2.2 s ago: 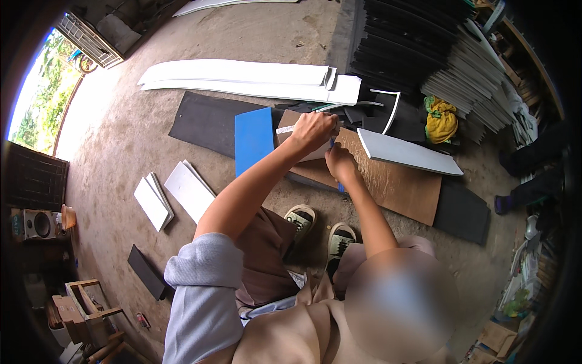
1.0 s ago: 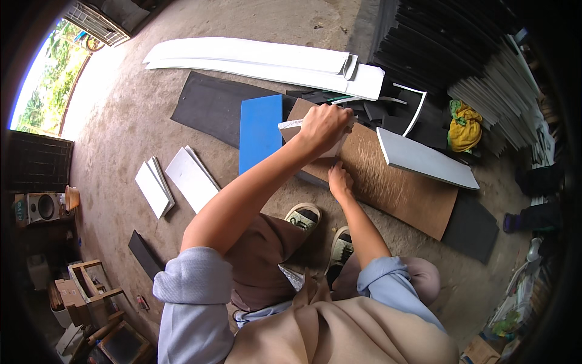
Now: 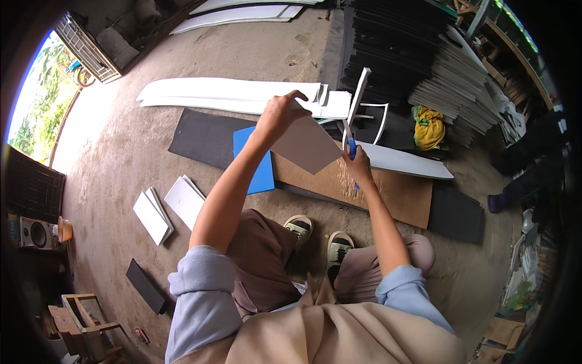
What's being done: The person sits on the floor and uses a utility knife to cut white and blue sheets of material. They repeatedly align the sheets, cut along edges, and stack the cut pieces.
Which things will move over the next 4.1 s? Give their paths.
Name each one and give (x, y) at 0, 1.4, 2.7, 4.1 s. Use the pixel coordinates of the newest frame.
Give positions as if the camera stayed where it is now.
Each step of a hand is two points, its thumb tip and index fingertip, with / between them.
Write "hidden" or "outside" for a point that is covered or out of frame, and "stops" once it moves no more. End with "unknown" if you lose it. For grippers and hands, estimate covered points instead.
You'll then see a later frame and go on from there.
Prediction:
blue utility knife: (352, 148) (388, 125) (397, 113) (320, 146)
short white rectangular foam panel: (305, 143) (310, 132) (318, 124) (230, 139)
thin white foam strip: (356, 102) (378, 109) (386, 108) (333, 124)
left hand: (307, 114)/(305, 103) (268, 99)/(263, 94) (279, 97)/(273, 96) (195, 145)/(194, 148)
right hand: (341, 152)/(351, 153) (382, 108)/(383, 110) (380, 105)/(386, 109) (314, 152)/(320, 150)

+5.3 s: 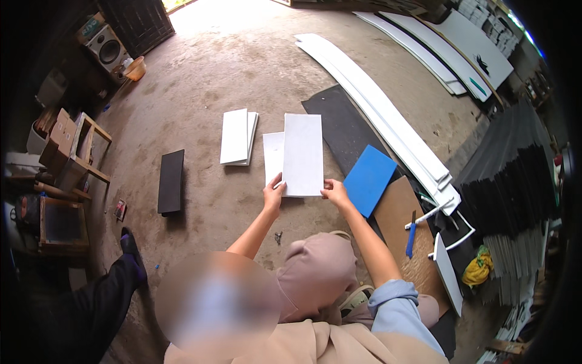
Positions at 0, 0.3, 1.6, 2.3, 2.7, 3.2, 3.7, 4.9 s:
blue utility knife: (412, 235) (412, 235) (404, 234) (451, 274) (441, 292) (457, 302) (426, 263) (421, 282)
short white rectangular foam panel: (303, 155) (284, 166) stops
thin white foam strip: (428, 214) (428, 214) (428, 214) (438, 211) (452, 210) (431, 203) stops
long white foam sheet: (448, 275) (448, 275) (448, 275) (448, 275) (448, 275) (443, 270) (421, 255) (424, 256)
left hand: (285, 181)/(280, 171) (272, 190)/(266, 183) (374, 223)/(378, 214) (409, 218)/(416, 213) (432, 215)/(432, 206) (423, 234)/(423, 221) (382, 212)/(388, 197) (380, 248)/(403, 237)
right hand: (320, 188)/(323, 179) (301, 195)/(303, 188) (403, 246)/(414, 240) (451, 273)/(451, 270) (440, 282)/(436, 288) (457, 289)/(456, 294) (421, 260)/(426, 263) (415, 278)/(424, 282)

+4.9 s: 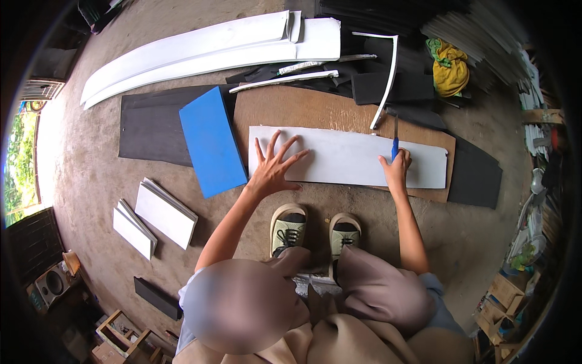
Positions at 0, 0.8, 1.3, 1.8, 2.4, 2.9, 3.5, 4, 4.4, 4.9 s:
blue utility knife: (395, 147) (343, 137) (363, 130) (407, 138) (388, 136) (384, 139) (386, 141) (370, 136) (378, 137) (392, 138)
long white foam sheet: (350, 158) (341, 161) (341, 161) (341, 161) (372, 143) (373, 147) (403, 144) (406, 146) (405, 145) (387, 146)
blue rectangular sheet: (212, 142) (211, 141) (216, 124) (319, 128) (314, 133) (310, 133) (311, 135) (302, 140) (305, 138) (316, 136)
left hand: (298, 187)/(308, 149) (228, 171)/(205, 174) (205, 168)/(205, 166) (265, 118)/(263, 113) (260, 137)/(256, 122) (255, 137)/(253, 124) (253, 137)/(251, 124) (247, 148)/(244, 137) (249, 145)/(246, 134) (262, 145)/(259, 132)
right hand: (380, 157)/(396, 150) (337, 153)/(354, 139) (349, 139)/(362, 133) (383, 138)/(393, 132) (370, 146)/(379, 139) (367, 148)/(375, 140) (365, 143)/(377, 141) (357, 144)/(366, 143) (359, 141)/(368, 142) (373, 142)/(382, 143)

